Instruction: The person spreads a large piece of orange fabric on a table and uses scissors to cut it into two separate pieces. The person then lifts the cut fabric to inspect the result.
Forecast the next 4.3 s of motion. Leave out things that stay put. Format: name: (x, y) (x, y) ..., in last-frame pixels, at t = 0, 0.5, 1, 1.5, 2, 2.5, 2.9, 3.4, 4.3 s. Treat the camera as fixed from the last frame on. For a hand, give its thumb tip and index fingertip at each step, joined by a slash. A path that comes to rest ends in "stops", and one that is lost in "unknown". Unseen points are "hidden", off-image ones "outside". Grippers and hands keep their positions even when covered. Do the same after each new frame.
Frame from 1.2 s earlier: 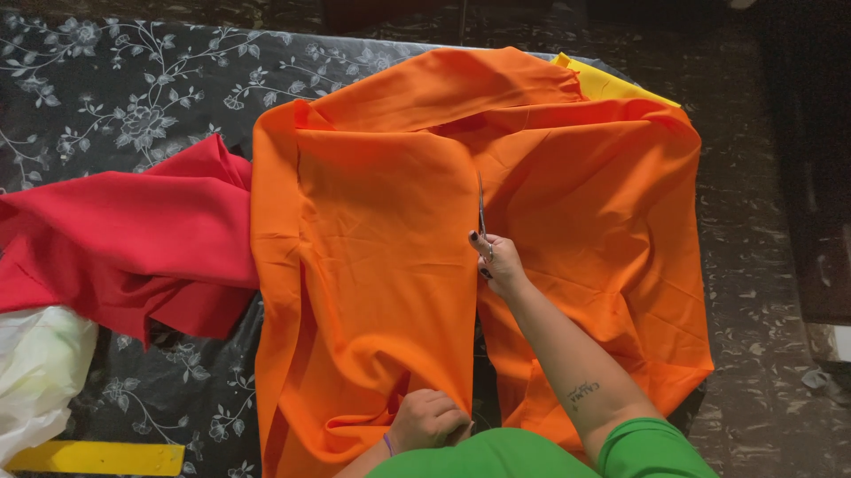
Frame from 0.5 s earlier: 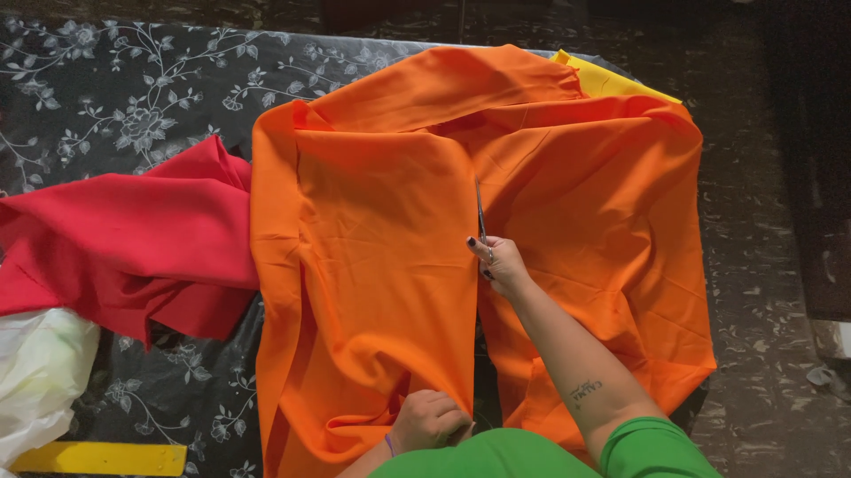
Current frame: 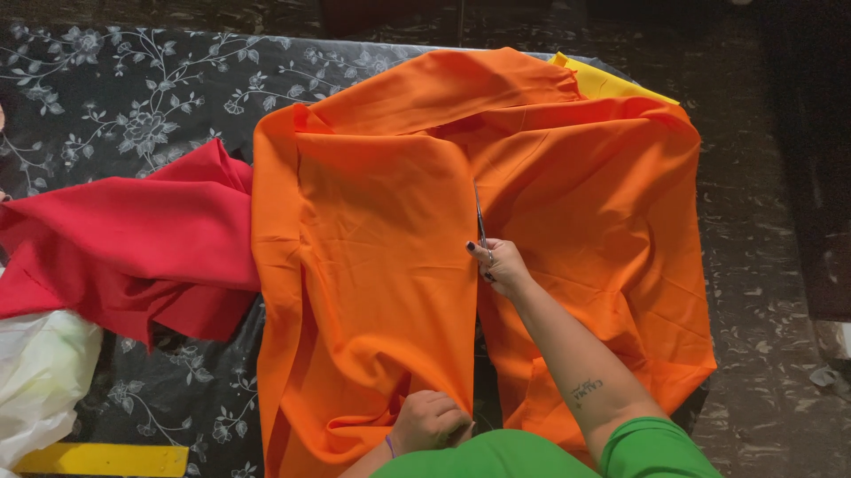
large orange fabric: (463, 247) (466, 245) (491, 257) (473, 294) (466, 286) (470, 274) (471, 253) (485, 236) (467, 239)
metal scissors: (481, 231) (508, 276) (556, 299) (533, 428) (529, 333) (603, 224) (591, 126) (801, 119) (554, 243)
left hand: (465, 413)/(460, 423) (427, 385)/(426, 393) (370, 371)/(371, 378) (426, 461)/(423, 458) (359, 408)/(364, 346) (375, 237)/(364, 205) (402, 167)/(385, 138) (246, 55)/(250, 54) (417, 283)/(403, 240)
right hand: (466, 241)/(475, 253) (493, 297)/(501, 305) (573, 325)/(575, 323) (555, 463)/(562, 452) (529, 372)/(548, 353) (577, 256)/(597, 251) (573, 165)/(588, 161) (762, 127)/(779, 116) (537, 266)/(562, 238)

